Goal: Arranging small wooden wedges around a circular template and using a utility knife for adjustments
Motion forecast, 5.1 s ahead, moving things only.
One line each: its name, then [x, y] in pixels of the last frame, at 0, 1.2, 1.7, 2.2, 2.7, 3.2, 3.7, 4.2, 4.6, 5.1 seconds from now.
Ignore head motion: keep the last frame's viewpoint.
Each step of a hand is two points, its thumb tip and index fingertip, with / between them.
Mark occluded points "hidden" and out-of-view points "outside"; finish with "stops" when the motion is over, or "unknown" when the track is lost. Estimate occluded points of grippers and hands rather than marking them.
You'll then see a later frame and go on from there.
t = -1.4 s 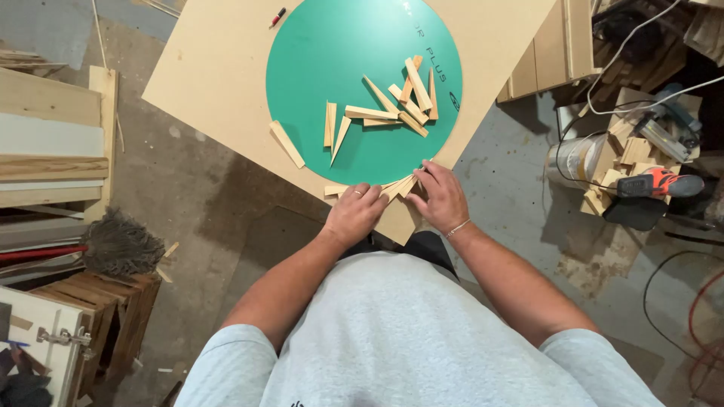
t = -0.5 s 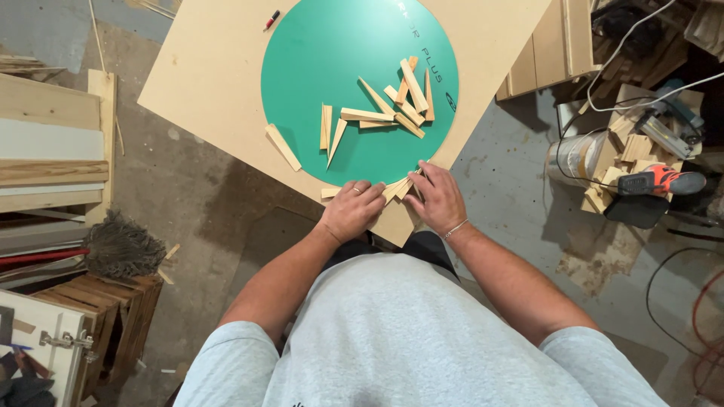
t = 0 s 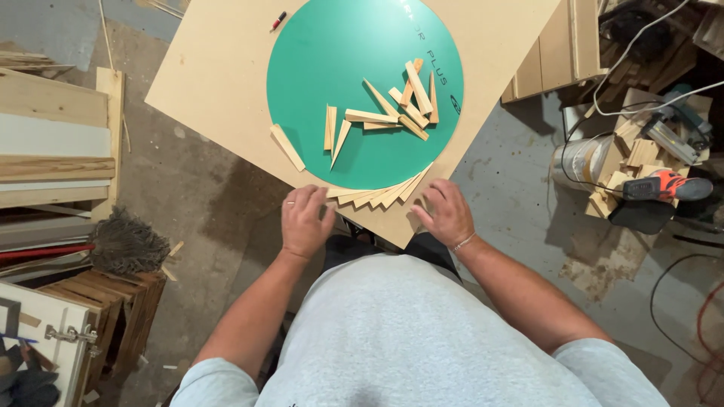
light wooden wedge: [370, 116] [355, 113] [380, 163] [434, 188] [433, 181] [432, 180] [426, 178] stops
left hand: [332, 205]/[325, 190] [272, 137]/[274, 139] [358, 183]/[345, 156] [424, 197]/[421, 201] [414, 210]/[410, 196] [407, 207]/[406, 196] [405, 210]/[406, 197] [408, 213]/[408, 197] [407, 210]/[402, 192] [413, 201]/[408, 183]
right hand: [411, 206]/[423, 193] [364, 126]/[360, 109] [384, 166]/[378, 161] [445, 183]/[439, 173] [445, 176]/[448, 170] [439, 179]/[450, 178] [435, 192]/[432, 178] [427, 191]/[435, 166] [433, 180]/[434, 164] [433, 168]/[436, 160]

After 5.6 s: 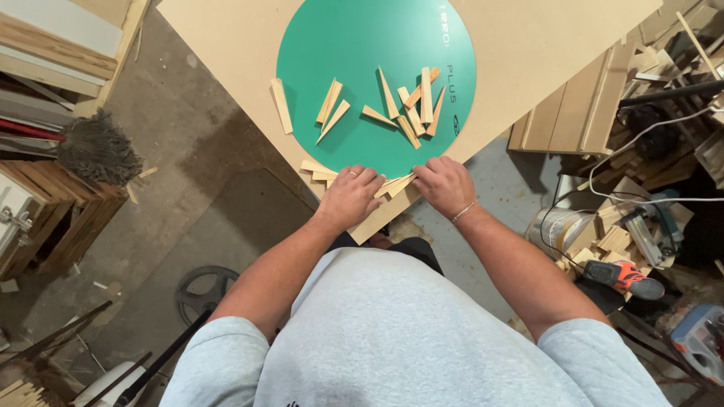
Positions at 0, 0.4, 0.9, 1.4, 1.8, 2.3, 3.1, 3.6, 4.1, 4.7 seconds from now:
left hand: [380, 204]/[384, 180] [345, 196]/[341, 189] [356, 206]/[351, 202] [352, 204]/[354, 181] [353, 200]/[353, 175] [356, 200]/[355, 178] [378, 201]/[378, 189] stops
right hand: [413, 177]/[419, 173] [411, 189]/[420, 183] [404, 199]/[406, 193] [406, 198]/[412, 193] [406, 196]/[411, 189] [407, 197]/[409, 188] [393, 198]/[408, 193] [391, 199]/[408, 191] [391, 199]/[409, 189] [395, 198]/[397, 174]

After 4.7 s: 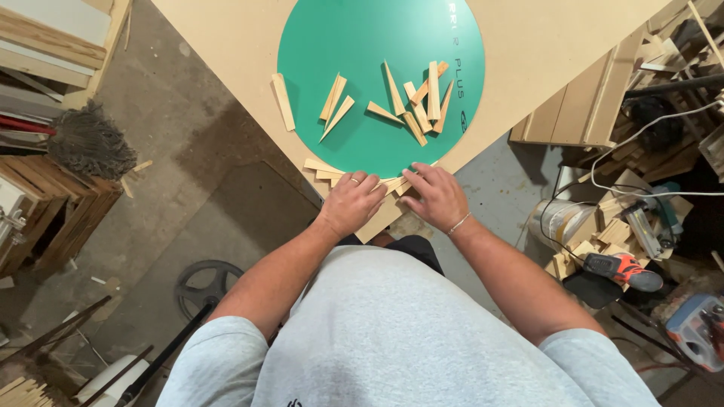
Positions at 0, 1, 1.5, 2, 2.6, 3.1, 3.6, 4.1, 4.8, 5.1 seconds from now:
light wooden wedge: [338, 115] [338, 115] [338, 115] [335, 123] [360, 135] [361, 184] [370, 183] [376, 187] stops
pale wooden wedge: [283, 102] [283, 102] [283, 102] [283, 102] [283, 102] [282, 94] [351, 188] [374, 192] stops
left hand: [384, 199]/[384, 189] [355, 201]/[348, 176] [382, 300]/[420, 264] unknown
right hand: [401, 197]/[403, 173] [397, 196]/[403, 171] [408, 173]/[417, 149] [347, 129]/[339, 106] [374, 155]/[382, 149] [380, 193]/[383, 180] [389, 199]/[397, 180] [388, 206]/[397, 186] [388, 201]/[391, 179] [387, 202]/[390, 180]

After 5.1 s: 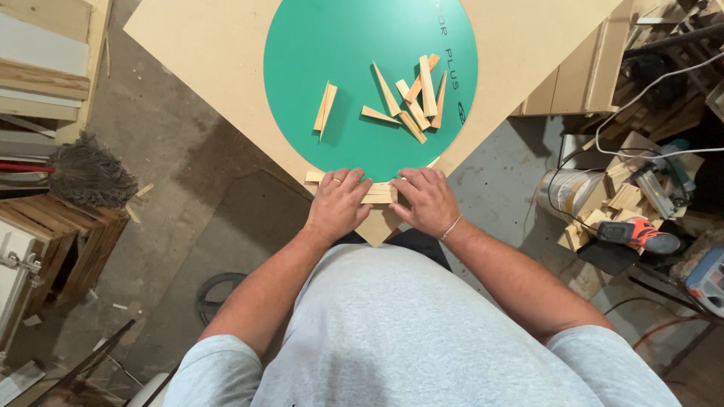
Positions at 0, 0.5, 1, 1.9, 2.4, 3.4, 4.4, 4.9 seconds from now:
light wooden wedge: [379, 189] [379, 189] [378, 189] [379, 189] [380, 191] [392, 213] [478, 235] [590, 234]
pale wooden wedge: [378, 198] [377, 198] [377, 198] [376, 198] [379, 200] [394, 226] [494, 249] [620, 248]
left hand: [369, 208]/[370, 184] [370, 208]/[369, 185] [370, 207]/[369, 185] [365, 207]/[368, 185] [370, 208]/[371, 187] [389, 207]/[392, 225] [463, 236]/[456, 242] [560, 232]/[551, 236]
right hand: [392, 205]/[392, 183] [391, 205]/[392, 183] [392, 204]/[391, 182] [392, 204]/[392, 180] [392, 207]/[392, 185] [407, 216]/[406, 206] [487, 248]/[490, 236] [618, 254]/[612, 242]

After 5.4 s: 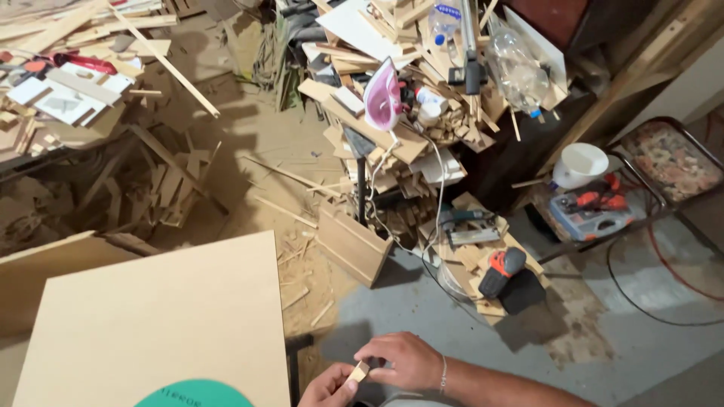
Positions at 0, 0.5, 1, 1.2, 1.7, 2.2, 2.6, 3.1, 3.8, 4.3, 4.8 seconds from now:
light wooden wedge: [358, 372] [324, 289] [314, 334] [312, 337] [283, 336] [273, 398] outside outside outside outside outside
pale wooden wedge: [361, 375] [330, 288] [319, 329] [316, 332] [289, 331] [279, 399] outside outside outside outside outside
white-faced wood block: [348, 101] [348, 101] hidden hidden hidden [278, 369] outside outside outside outside outside
left hand: [355, 380]/[364, 376] [335, 290]/[327, 287] [338, 316]/[325, 313] [324, 331]/[313, 331] [297, 329]/[282, 331] [290, 401]/[264, 383] outside outside outside outside outside
right hand: [367, 372]/[358, 361] [337, 113]/[338, 127] [338, 87]/[344, 87] [335, 97]/[342, 82] [271, 89]/[265, 72] [298, 364]/[265, 374] outside outside outside outside outside

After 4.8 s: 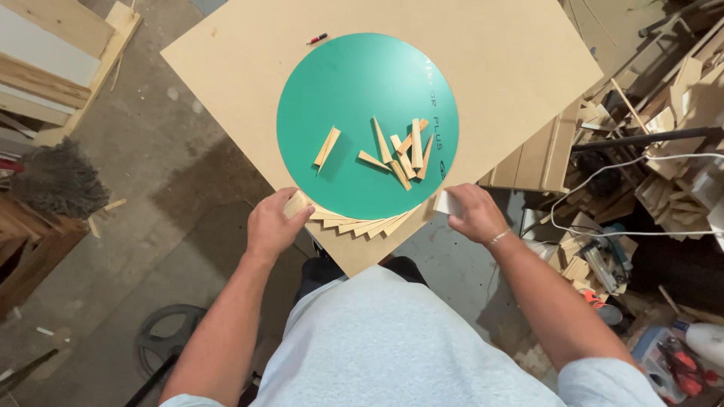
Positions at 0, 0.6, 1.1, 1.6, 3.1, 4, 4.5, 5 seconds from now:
light wooden wedge: [293, 205] [284, 206] [286, 212] [280, 219] [276, 219] [287, 215] [272, 168] [253, 109]
pale wooden wedge: [297, 208] [289, 210] [290, 216] [285, 222] [280, 223] [291, 218] [278, 169] [258, 111]
white-faced wood block: [448, 203] [442, 208] [392, 233] [382, 233] [441, 212] [442, 210] [446, 207] [481, 145]
left hand: [312, 209]/[298, 193] [303, 213]/[288, 197] [305, 219]/[291, 202] [299, 225]/[285, 207] [295, 225]/[283, 208] [305, 221]/[292, 202] [285, 176]/[276, 166] [265, 118]/[247, 108]
right hand: [453, 219]/[450, 191] [448, 224]/[438, 195] [398, 249]/[394, 218] [387, 250]/[384, 220] [446, 228]/[439, 198] [448, 226]/[437, 197] [450, 220]/[447, 188] [473, 147]/[493, 136]

